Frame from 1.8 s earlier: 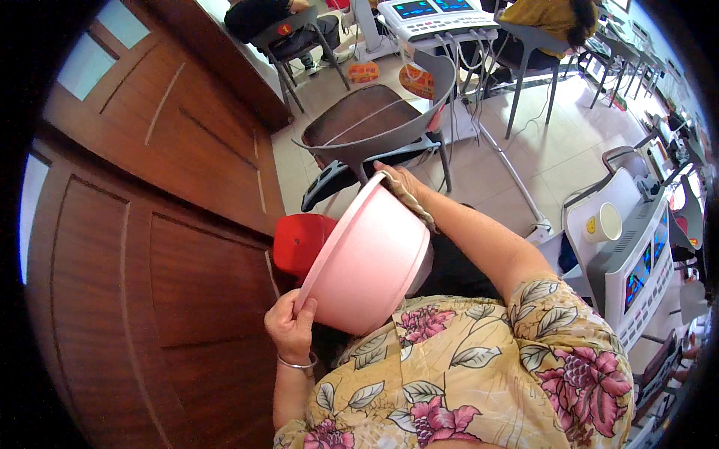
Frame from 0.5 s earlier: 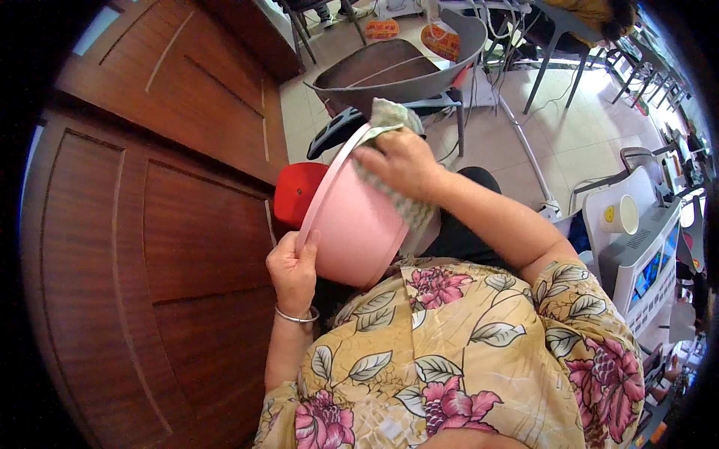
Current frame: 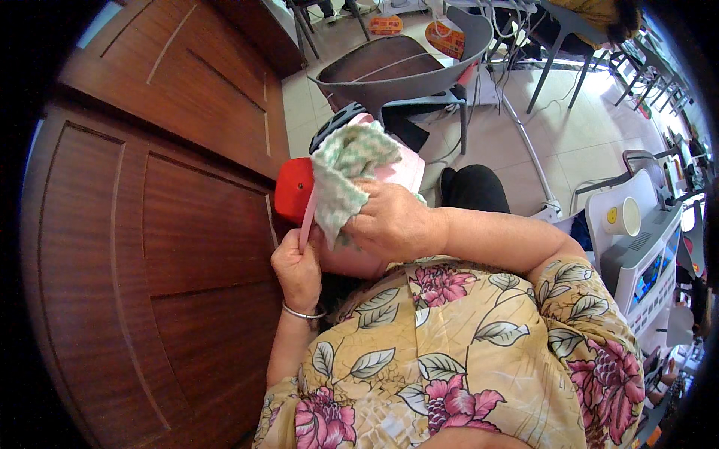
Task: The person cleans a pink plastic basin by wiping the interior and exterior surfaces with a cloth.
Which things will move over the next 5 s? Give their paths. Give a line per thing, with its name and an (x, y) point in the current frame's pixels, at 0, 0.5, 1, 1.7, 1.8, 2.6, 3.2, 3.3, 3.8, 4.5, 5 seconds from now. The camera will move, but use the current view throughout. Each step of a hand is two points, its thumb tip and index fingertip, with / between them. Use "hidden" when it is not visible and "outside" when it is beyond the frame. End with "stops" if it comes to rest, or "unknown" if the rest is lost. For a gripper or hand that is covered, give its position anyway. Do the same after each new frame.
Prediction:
pink plastic basin: (357, 213) (343, 222) (351, 224) (356, 198) (355, 198) (305, 189) (310, 205) (316, 206) (329, 207) (335, 208) (363, 192)
green and white striped cloth: (346, 174) (365, 184) (370, 173) (424, 137) (424, 137) (406, 210) (391, 251) (386, 247) (380, 169) (346, 188) (401, 155)
left hand: (315, 230)/(316, 244) (313, 232)/(312, 245) (323, 236)/(319, 240) (286, 243)/(289, 239) (283, 244)/(287, 238) (252, 221)/(262, 198) (295, 220)/(302, 200) (306, 221)/(313, 204) (334, 228)/(335, 211) (354, 246)/(344, 216) (366, 258)/(365, 231)
right hand: (359, 237)/(349, 225) (370, 186)/(354, 160) (367, 185)/(351, 168) (397, 122)/(389, 123) (397, 124)/(389, 122) (371, 199)/(361, 202) (367, 259)/(370, 259) (361, 258)/(359, 255) (367, 169)/(363, 157) (334, 161)/(325, 152) (377, 129)/(376, 120)

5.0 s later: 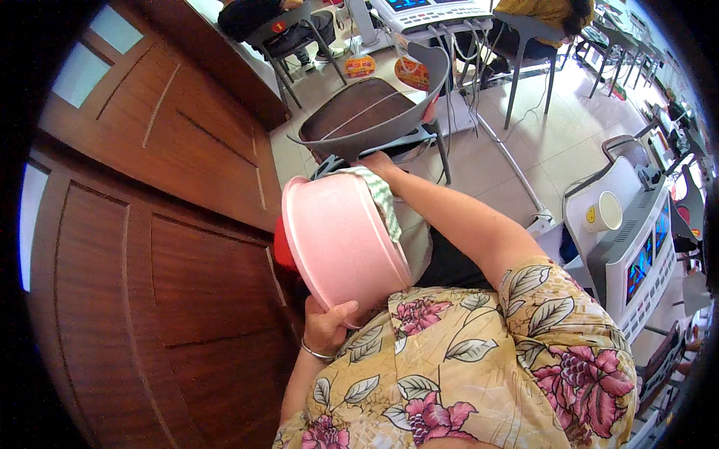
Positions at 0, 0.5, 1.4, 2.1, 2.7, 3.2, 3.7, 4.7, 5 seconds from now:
pink plastic basin: (343, 245) (346, 246) (336, 246) (354, 239) (355, 242) (357, 239) (375, 216) (365, 224) (377, 225)
green and white striped cloth: (381, 200) (401, 241) (373, 222) (395, 197) (410, 204) (383, 195) (359, 262) (359, 177) (332, 217)
left hand: (353, 303)/(350, 279) (355, 299)/(356, 284) (357, 292)/(354, 289) (289, 271)/(272, 267) (339, 292)/(339, 279) (347, 290)/(343, 281) (354, 285)/(345, 270) (341, 290)/(329, 271) (345, 288)/(334, 270)
right hand: (355, 180)/(352, 171) (352, 255)/(346, 254) (368, 220)/(367, 219) (396, 204)/(392, 200) (412, 206)/(412, 204) (393, 208)/(394, 199) (335, 254)/(332, 245) (367, 162)/(363, 160) (331, 220)/(329, 207)

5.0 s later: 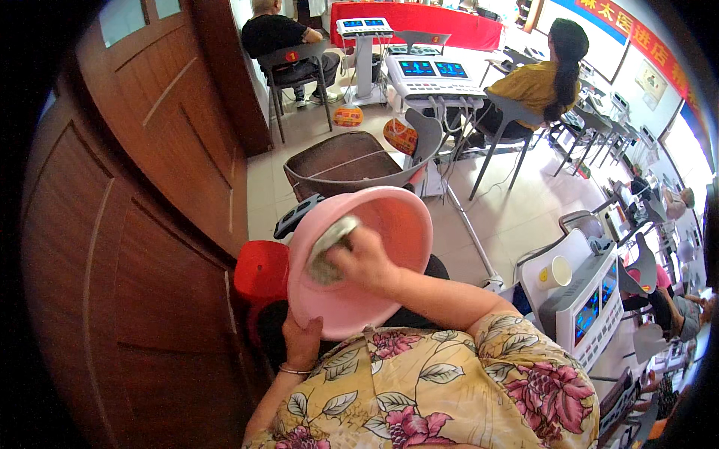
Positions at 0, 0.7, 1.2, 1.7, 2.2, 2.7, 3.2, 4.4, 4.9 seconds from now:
pink plastic basin: (359, 265) (343, 267) (338, 258) (344, 262) (341, 254) (329, 252) (349, 251) (356, 260) (349, 266)
green and white striped cloth: (329, 247) (345, 210) (391, 233) (379, 236) (353, 292) (371, 252) (318, 312) (303, 220) (377, 189)
left hand: (319, 317)/(310, 299) (312, 317)/(303, 298) (305, 318)/(300, 299) (310, 321)/(302, 301) (308, 320)/(299, 301) (305, 320)/(294, 301) (312, 324)/(303, 305) stops
right hand: (329, 249)/(328, 237) (345, 191)/(358, 180) (388, 220)/(403, 207) (387, 210)/(394, 202) (362, 253)/(361, 250) (391, 229)/(389, 223) (338, 307)/(330, 302) (296, 289)/(266, 261) (337, 203)/(336, 185)

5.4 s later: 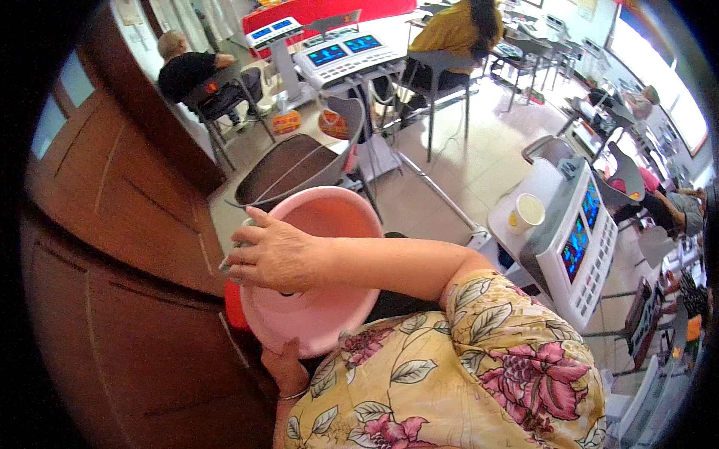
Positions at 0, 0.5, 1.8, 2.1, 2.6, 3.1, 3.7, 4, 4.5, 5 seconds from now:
pink plastic basin: (315, 275) (298, 272) (232, 248) (229, 260) (226, 257) (224, 267) (229, 249) (217, 249) (224, 262) (235, 262)
green and white striped cloth: (236, 247) (328, 218) (300, 319) (315, 298) (313, 290) (310, 312) (311, 302) (307, 305) (314, 276) (325, 281)
left hand: (294, 340)/(279, 323) (286, 341)/(274, 325) (260, 340)/(246, 319) (252, 339)/(241, 321) (244, 337)/(232, 321) (246, 336)/(247, 317) (254, 333)/(241, 315) (253, 334)/(243, 315) (245, 334)/(234, 317) (232, 335)/(227, 319)
right hand: (255, 280)/(235, 271) (320, 207)/(329, 197) (304, 304)/(295, 291) (314, 288)/(303, 267) (308, 277)/(303, 268) (309, 297)/(297, 279) (309, 290)/(299, 275) (307, 292)/(295, 269) (308, 267)/(300, 250) (319, 273)/(304, 255)

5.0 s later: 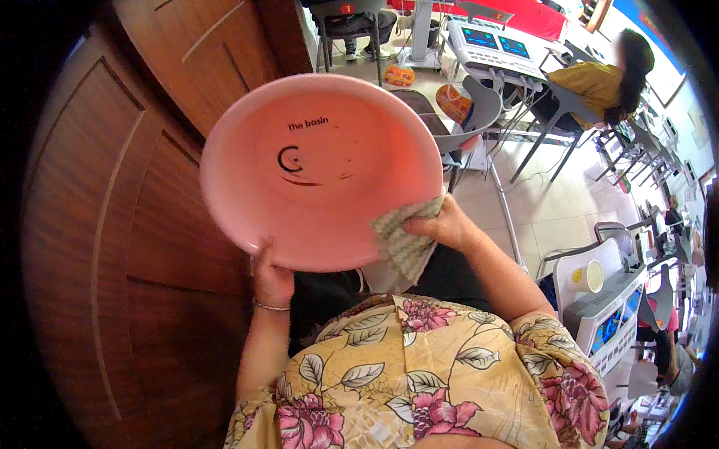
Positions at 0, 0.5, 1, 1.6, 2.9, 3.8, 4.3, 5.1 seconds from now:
pink plastic basin: (321, 172) (314, 165) (325, 173) (319, 163) (334, 175) (331, 170) (331, 190) (333, 187)
green and white striped cloth: (406, 237) (364, 269) (405, 244) (378, 260) (408, 226) (373, 265) (416, 245) (412, 244)
left hand: (273, 241)/(273, 223) (300, 249)/(300, 231) (282, 245)/(280, 226) (305, 252)/(304, 230) (301, 250)/(293, 227) (312, 258)/(304, 235) (283, 248)/(275, 229) (287, 249)/(283, 229)
right hand: (406, 227)/(397, 201) (371, 254)/(366, 228) (406, 235)/(400, 207) (385, 247)/(380, 222) (406, 220)/(405, 204) (382, 252)/(375, 233) (415, 236)/(404, 209) (414, 230)/(408, 212)

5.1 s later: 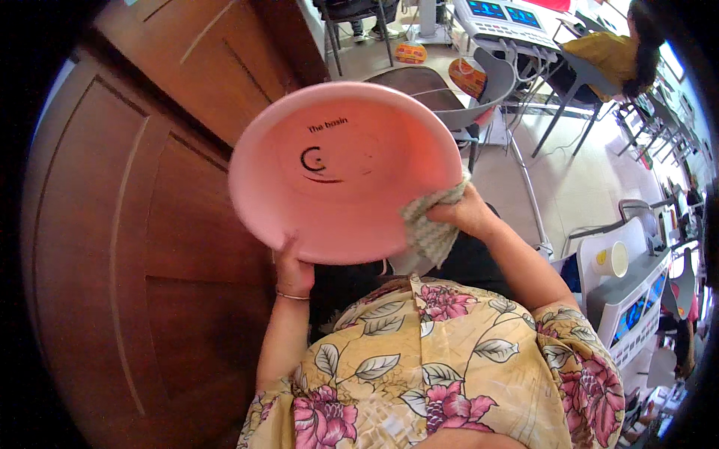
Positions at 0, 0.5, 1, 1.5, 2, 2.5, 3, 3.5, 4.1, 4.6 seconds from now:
pink plastic basin: (345, 172) (343, 175) (336, 162) (353, 159) (424, 202) (405, 200) (441, 215) (393, 192) (402, 199) (396, 198)
green and white striped cloth: (429, 227) (399, 245) (399, 231) (394, 236) (405, 204) (417, 170) (390, 255) (422, 173) (371, 210) (395, 201)
left hand: (303, 237)/(299, 217) (325, 245)/(317, 225) (326, 239)/(318, 220) (332, 245)/(315, 224) (360, 257)/(349, 226) (344, 254)/(340, 238) (361, 261)/(360, 251) (336, 249)/(332, 238) (345, 254)/(339, 252) (337, 255)/(329, 247)
right hand: (431, 212)/(424, 193) (402, 232)/(399, 215) (401, 225)/(399, 210) (397, 219)/(390, 210) (415, 195)/(415, 184) (424, 165)/(423, 159) (380, 225)/(367, 211) (424, 182)/(422, 178) (399, 204)/(391, 192) (402, 208)/(399, 202)

